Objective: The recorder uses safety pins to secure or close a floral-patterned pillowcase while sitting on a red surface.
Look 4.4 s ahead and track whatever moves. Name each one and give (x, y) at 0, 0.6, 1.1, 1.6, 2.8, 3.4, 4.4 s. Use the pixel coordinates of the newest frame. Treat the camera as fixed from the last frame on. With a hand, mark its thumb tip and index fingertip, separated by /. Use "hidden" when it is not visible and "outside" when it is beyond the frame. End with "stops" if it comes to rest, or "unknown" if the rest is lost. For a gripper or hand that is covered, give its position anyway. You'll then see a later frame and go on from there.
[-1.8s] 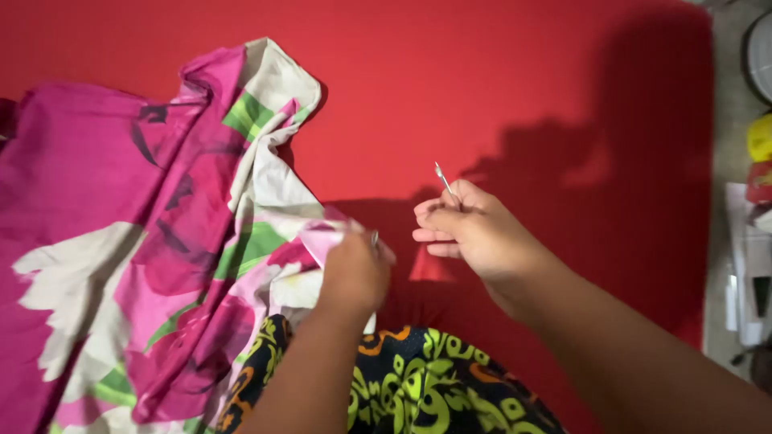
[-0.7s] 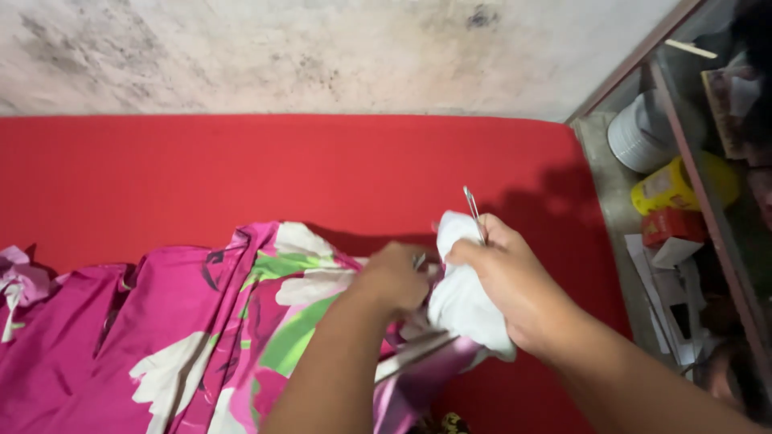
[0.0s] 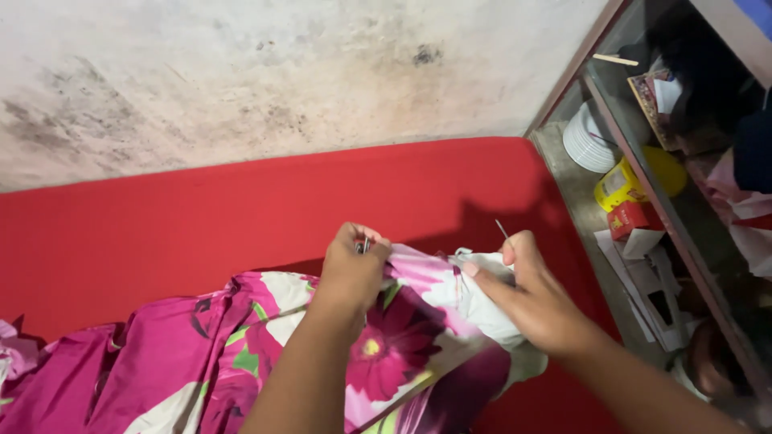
pink floral fabric sheet: (283, 350) (418, 324) (448, 218) (491, 139) (522, 113) (537, 100) (543, 86)
large open safety pin: (495, 247) (571, 220) (611, 131) (648, 62) (629, 72) (629, 76) (665, 62)
bunch of closed safety pins: (363, 245) (379, 179) (395, 112) (443, 43) (487, 25) outside outside
left hand: (386, 241)/(381, 241) (445, 259)/(432, 235) (435, 114)/(433, 126) (476, 55)/(452, 72) (519, 31)/(503, 49) outside/(536, 10) (548, 2)/(552, 8)
right hand: (473, 265)/(508, 263) (564, 233)/(602, 227) (579, 142)/(619, 147) (601, 81)/(646, 76) (602, 87)/(638, 95) (606, 81)/(599, 100) (629, 65)/(626, 73)

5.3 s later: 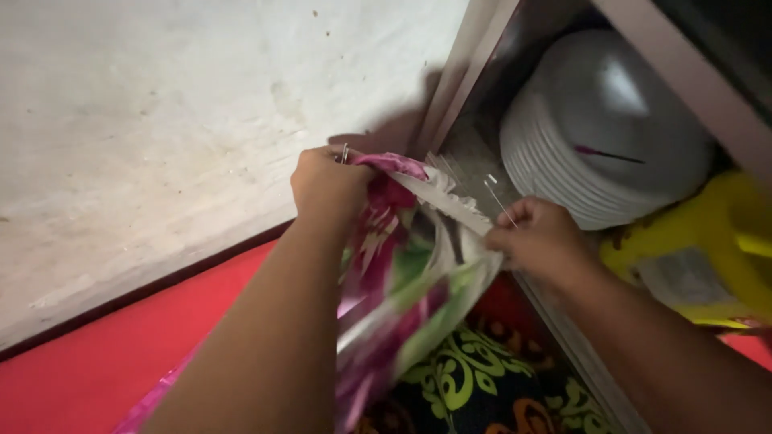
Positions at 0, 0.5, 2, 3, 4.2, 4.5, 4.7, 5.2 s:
pink floral fabric sheet: (392, 277) (409, 285) (413, 321) (403, 308) (425, 325) (410, 326) (402, 326) (419, 326)
large open safety pin: (503, 205) (530, 208) (532, 232) (522, 177) (524, 230) (513, 249) (508, 255) (501, 244)
bunch of closed safety pins: (344, 153) (382, 175) (405, 240) hidden hidden hidden hidden hidden
left hand: (372, 170)/(364, 164) (397, 194)/(373, 155) (416, 245)/(415, 225) (381, 259)/(402, 231) (396, 258)/(386, 247) (363, 266)/(344, 246) (330, 276)/(325, 262) (378, 232)/(376, 222)
right hand: (488, 241)/(497, 227) (497, 234)/(495, 223) (498, 241)/(493, 244) (498, 205)/(515, 207) (501, 243)/(522, 252) (505, 262)/(524, 266) (505, 274)/(526, 285) (491, 258)/(507, 261)

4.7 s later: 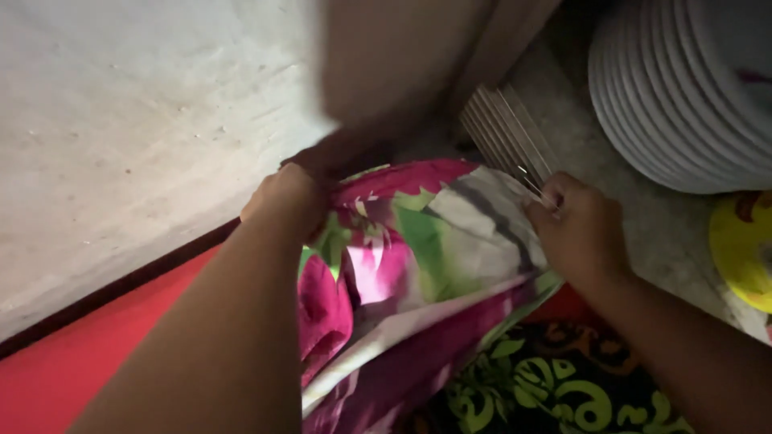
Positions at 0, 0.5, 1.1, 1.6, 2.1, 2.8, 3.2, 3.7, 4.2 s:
pink floral fabric sheet: (404, 271) (424, 270) (413, 285) (412, 283) (412, 278) (414, 284) (420, 278) (416, 274) (437, 259)
large open safety pin: (533, 182) (525, 168) (526, 178) (510, 132) (489, 162) (490, 142) (473, 139) (496, 134) (518, 129)
left hand: (316, 217)/(310, 201) (369, 160)/(366, 148) (456, 214)/(430, 170) (466, 210)/(406, 190) (429, 168)/(409, 185) (456, 187)/(415, 179) (460, 187)/(411, 186) (431, 142)/(415, 144) (406, 156)/(403, 157)
right hand: (528, 206)/(555, 218) (512, 186)/(532, 190) (510, 205)/(540, 193) (498, 156)/(491, 165) (501, 167)/(504, 186) (498, 175)/(499, 189) (487, 167)/(496, 168) (547, 174)/(538, 176) (498, 149)/(499, 163)

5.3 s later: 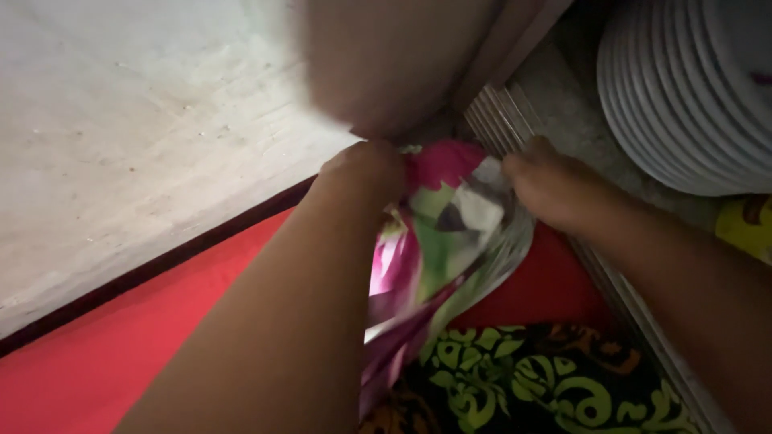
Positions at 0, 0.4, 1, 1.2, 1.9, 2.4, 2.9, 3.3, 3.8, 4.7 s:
large open safety pin: (516, 142) (516, 160) (516, 186) (511, 170) (502, 147) (494, 126) hidden hidden hidden (493, 117)
left hand: (394, 195)/(389, 179) (440, 157)/(384, 161) (449, 184)/(404, 187) (451, 148)/(396, 164) (474, 178)/(399, 156) (477, 180)/(410, 139) (478, 175)/(417, 137) (469, 189)/(417, 137) (474, 191)/(426, 136) (470, 173)/(425, 124)
right hand: (514, 156)/(533, 162) (501, 189)/(533, 186) (536, 225)/(538, 200) (510, 188)/(525, 190) (507, 141)/(505, 145) (509, 153)/(508, 152) (485, 169)/(496, 169) (482, 173)/(488, 174) (476, 179)/(492, 158) (507, 127)/(519, 114)

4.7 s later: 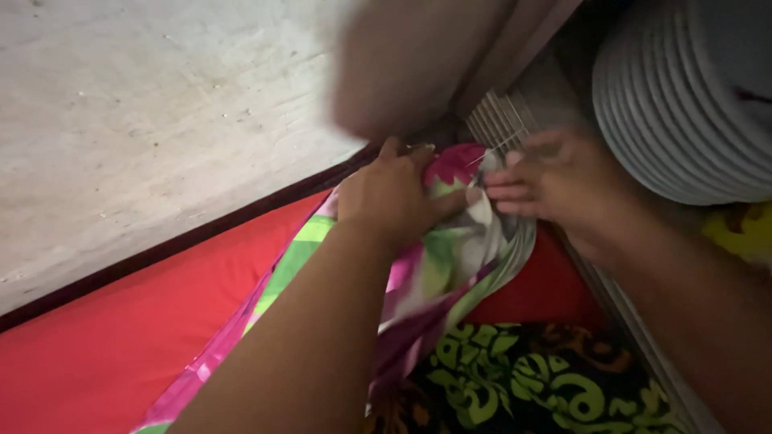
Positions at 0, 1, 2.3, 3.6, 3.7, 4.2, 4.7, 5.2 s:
large open safety pin: (497, 146) (481, 137) (454, 136) (462, 175) (459, 181) (464, 186) (454, 184) (453, 165)
left hand: (477, 201)/(430, 150) (450, 158)/(424, 153) (452, 180)/(438, 160) (451, 175)/(413, 175) (452, 177)/(410, 197) (408, 165)/(394, 163) (407, 180)/(419, 163) (455, 190)/(423, 171)
right hand: (512, 156)/(521, 144) (488, 151)/(487, 164) (459, 164)/(458, 182) (470, 186)/(473, 200) (468, 192)/(469, 201) (473, 192)/(478, 203) (463, 189)/(465, 197) (448, 186)/(456, 201)

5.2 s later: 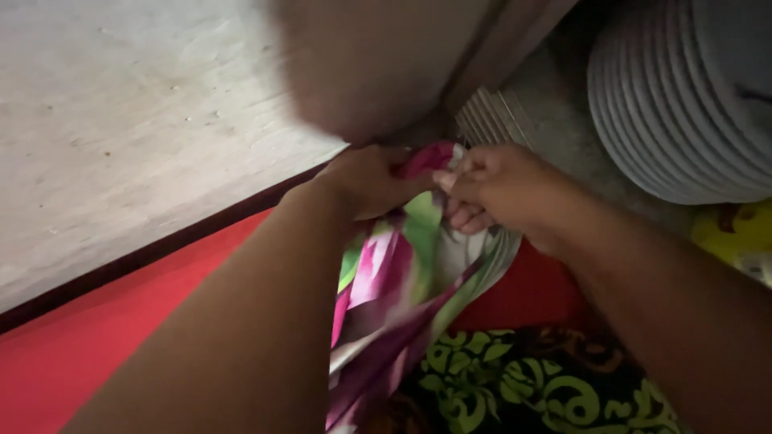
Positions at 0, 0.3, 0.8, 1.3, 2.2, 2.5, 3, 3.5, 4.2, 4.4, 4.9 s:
pink floral fabric sheet: (404, 271) (396, 272) (400, 278) (419, 272) (414, 266) (410, 265) (408, 266) (407, 253) (415, 269) (416, 272) (408, 273)
large open safety pin: (444, 156) (444, 143) (447, 135) (449, 177) (452, 184) (451, 150) (462, 148) (465, 141) (435, 138) (435, 143) (444, 143)
left hand: (445, 183)/(414, 162) (431, 187)/(415, 163) (426, 198)/(415, 174) (405, 181)/(393, 164) (422, 169)/(410, 155) (417, 171)/(410, 149) (414, 169)/(412, 152) (392, 142)/(383, 147) (400, 160)/(406, 153) (410, 172)/(410, 146) (399, 158)/(392, 159)
right hand: (439, 178)/(447, 194) (455, 158)/(450, 174) (432, 184)/(437, 191) (451, 191)/(462, 199) (452, 190)/(463, 215) (462, 187)/(475, 191) (461, 188)/(459, 196) (476, 133)/(478, 157) (449, 144)/(442, 160) (446, 162)/(441, 174) (462, 175)/(461, 181)

